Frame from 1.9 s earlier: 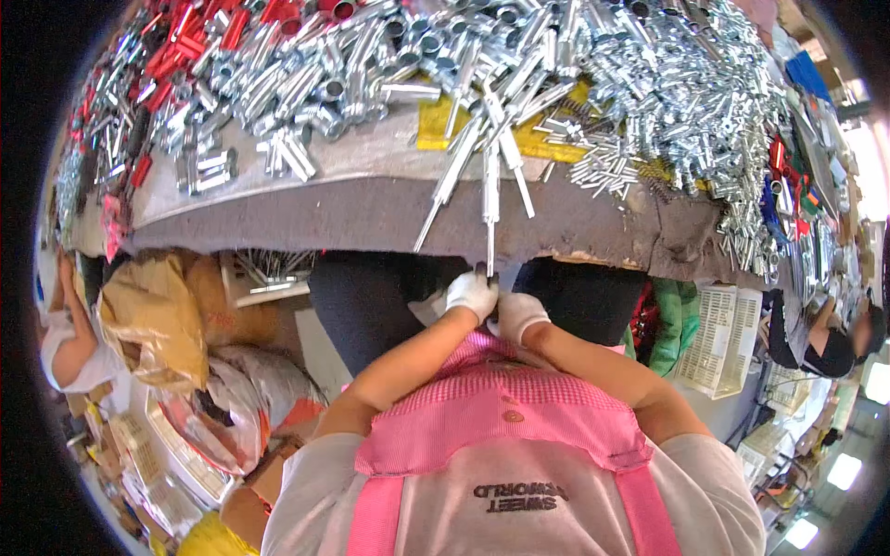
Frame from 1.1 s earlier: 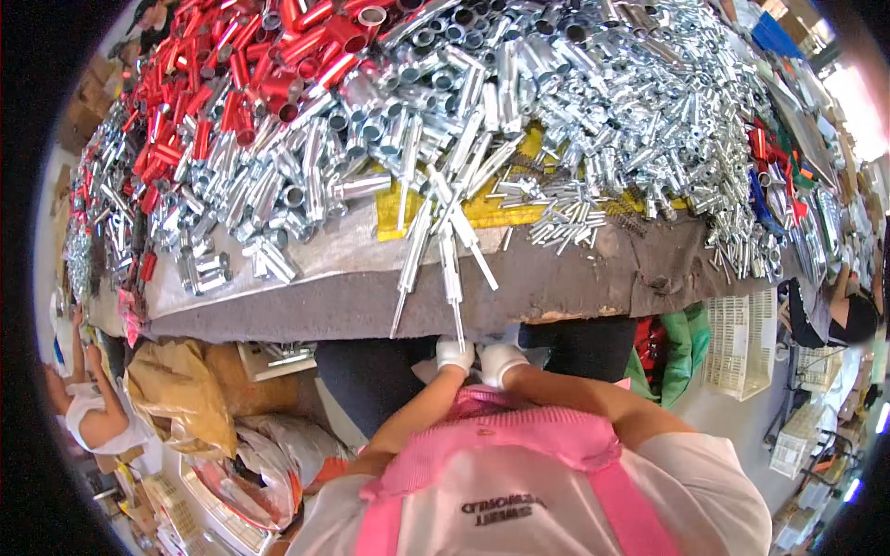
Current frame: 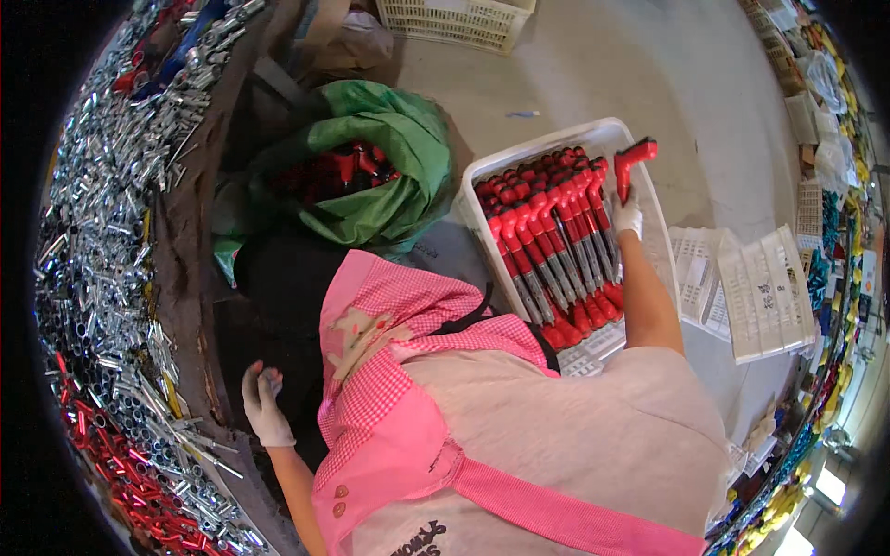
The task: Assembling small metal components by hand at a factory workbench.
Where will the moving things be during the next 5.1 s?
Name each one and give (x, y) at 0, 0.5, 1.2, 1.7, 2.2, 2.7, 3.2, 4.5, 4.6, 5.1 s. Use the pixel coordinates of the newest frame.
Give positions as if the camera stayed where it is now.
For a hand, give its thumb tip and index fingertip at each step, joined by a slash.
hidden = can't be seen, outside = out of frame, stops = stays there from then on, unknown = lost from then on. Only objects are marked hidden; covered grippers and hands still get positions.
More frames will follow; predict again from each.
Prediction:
assembled tool with red and black grip: (627, 178) (611, 200) (611, 196) (621, 221) (621, 221) hidden hidden hidden hidden hidden
shiny silver tube: hidden hidden hidden hidden hidden hidden hidden (250, 505) (209, 485) (249, 534)
left hand: (260, 377)/(259, 364) (287, 388)/(283, 378) (281, 380)/(280, 372) (290, 379)/(288, 370) (301, 386)/(297, 376) (244, 443)/(230, 444) (188, 446)/(174, 442) (247, 511)/(240, 495) (269, 530)/(260, 515) outside
right hand: (613, 194)/(631, 184) (594, 208)/(610, 195) (589, 189)/(607, 182) (581, 184)/(605, 173) (528, 210)/(534, 192) (445, 165)/(440, 149) (179, 400)/(178, 408) (241, 487)/(225, 494) (205, 474)/(192, 467) (251, 535)/(240, 536)

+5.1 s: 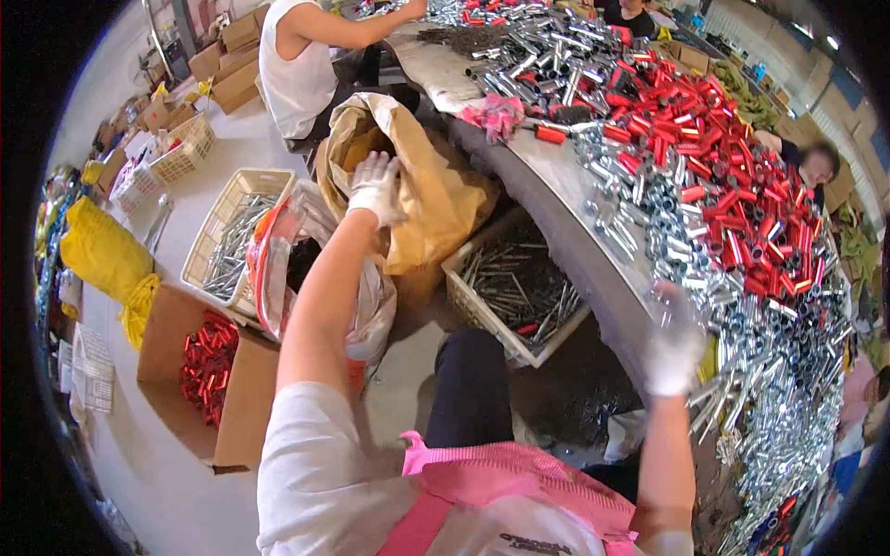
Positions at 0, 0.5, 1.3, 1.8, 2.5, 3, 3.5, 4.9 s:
tan woven sack: (403, 188) (413, 210) (432, 193) (390, 202) stops
clump of wide coil springs: hidden hidden hidden hidden (430, 183) (416, 169) (467, 119) hidden
left hand: (409, 210)/(398, 157) (394, 277)/(389, 278) (401, 161)/(402, 140) (408, 190)/(385, 170) (420, 205)/(413, 162) (421, 184)/(407, 157) (472, 130)/(471, 89) (735, 344)/(756, 330)
right hand: (662, 313)/(671, 287) (496, 224)/(488, 224) (477, 186)/(489, 165) (438, 206)/(456, 184) (429, 205)/(438, 172) (414, 190)/(426, 161) (467, 156)/(496, 111) (808, 419)/(821, 404)

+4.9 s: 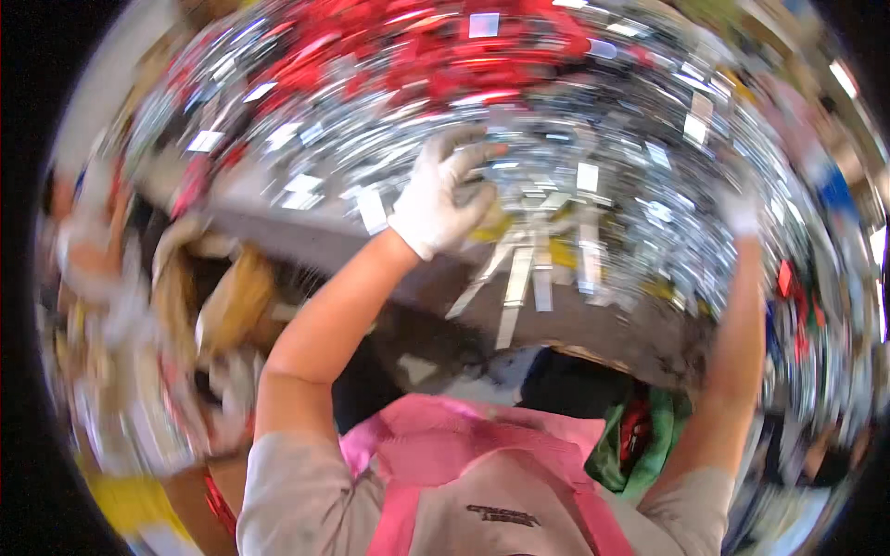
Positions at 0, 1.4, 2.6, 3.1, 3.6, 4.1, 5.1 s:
tangle of long black springs: hidden (235, 385) (228, 381) (229, 382) (229, 391) (226, 388) (166, 393)
left hand: (482, 188)/(494, 152) (232, 391)/(222, 407) (230, 386)/(226, 393) (237, 388)/(226, 392) (227, 389)/(228, 391) (228, 390)/(224, 393) (155, 388)/(156, 383)
right hand: (720, 181)/(726, 154) (251, 387)/(231, 362) (249, 392)/(231, 372) (248, 393)/(228, 375) (250, 394)/(227, 376) (249, 391)/(226, 379) (188, 398)/(165, 373)

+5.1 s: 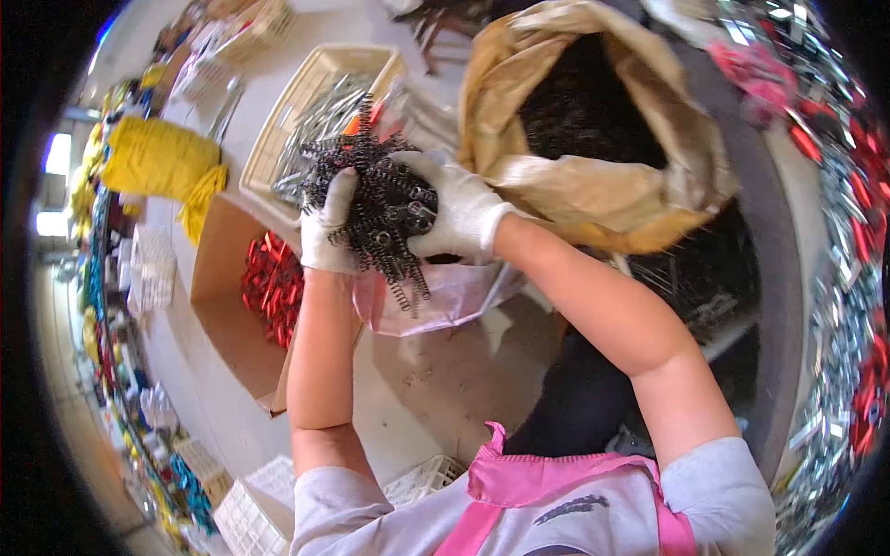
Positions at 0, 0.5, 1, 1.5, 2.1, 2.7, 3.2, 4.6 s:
tangle of long black springs: (373, 202) (871, 339) (781, 545) (776, 539) stops
stepped steel piston rod: hidden hidden hidden hidden (765, 529) (765, 529) (777, 533) (723, 540)

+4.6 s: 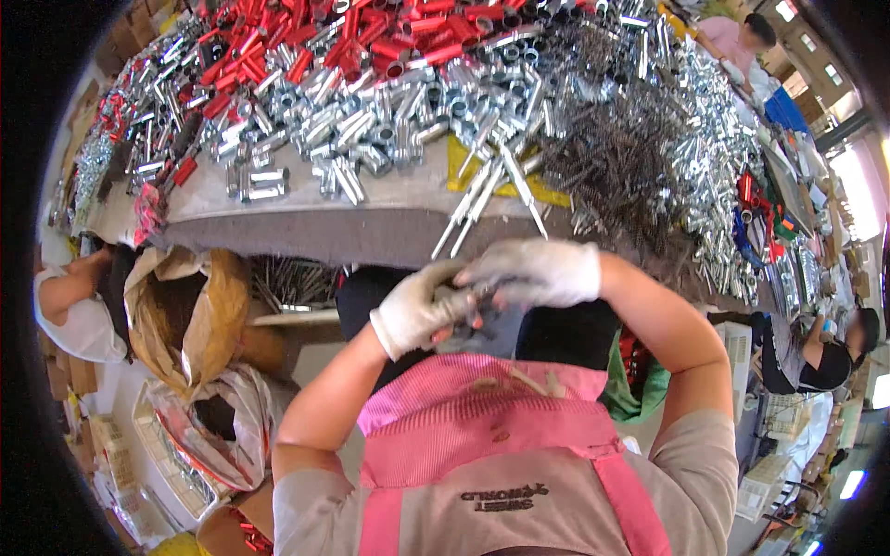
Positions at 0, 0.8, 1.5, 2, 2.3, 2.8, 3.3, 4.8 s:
stepped steel piston rod: (466, 295) (419, 310) (432, 320) (448, 309) hidden hidden hidden hidden
narrow slotted steel tube: (448, 303) (429, 255) (442, 270) (483, 269) (491, 336) (487, 365) (468, 356) hidden
wide chrome outer tube: hidden hidden hidden (568, 204) (541, 319) (517, 340) (504, 311) (512, 289)
left hand: (477, 299)/(477, 281) (418, 284)/(421, 248) (429, 289)/(443, 272) (454, 275)/(472, 273) (498, 331)/(510, 327) (520, 321)/(534, 328) (487, 303)/(507, 304) (499, 313)/(506, 280)
right hand: (498, 303)/(463, 280) (505, 42)/(490, 35) (502, 56)/(486, 49) (603, 200)/(598, 167) (574, 276)/(559, 287) (536, 286)/(524, 298) (562, 230)/(558, 216) (505, 311)/(486, 285)

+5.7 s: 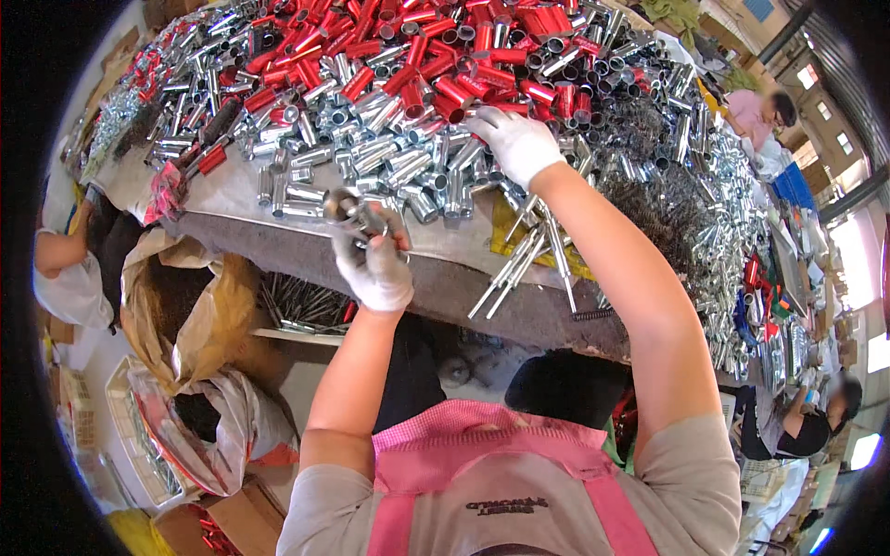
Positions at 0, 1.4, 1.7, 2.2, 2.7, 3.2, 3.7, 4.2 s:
wide chrome outer tube: (356, 217) (543, 374) (527, 382) (528, 375) hidden hidden hidden hidden
red metal sleeve: (480, 114) (599, 373) (553, 372) (556, 366) (540, 389) (522, 391) (541, 417) (508, 458)
single black coil spring: hidden hidden hidden (596, 362) (558, 375) (539, 376) (572, 414) hidden
red pistol grip handle: hidden hidden hidden hidden hidden (605, 415) (627, 423) (566, 447)
left hand: (373, 221)/(372, 198) (541, 407)/(542, 360) (547, 405)/(549, 341) (556, 400)/(558, 357) (544, 411)/(541, 390) (533, 411)/(522, 397) (540, 430)/(537, 412) (507, 477)/(515, 459)
right hand: (497, 144)/(474, 126) (595, 379)/(601, 364) (592, 349)/(596, 319) (608, 368)/(608, 358) (623, 404)/(621, 399) (606, 418)/(607, 412) (622, 446)/(624, 430) (585, 462)/(571, 445)

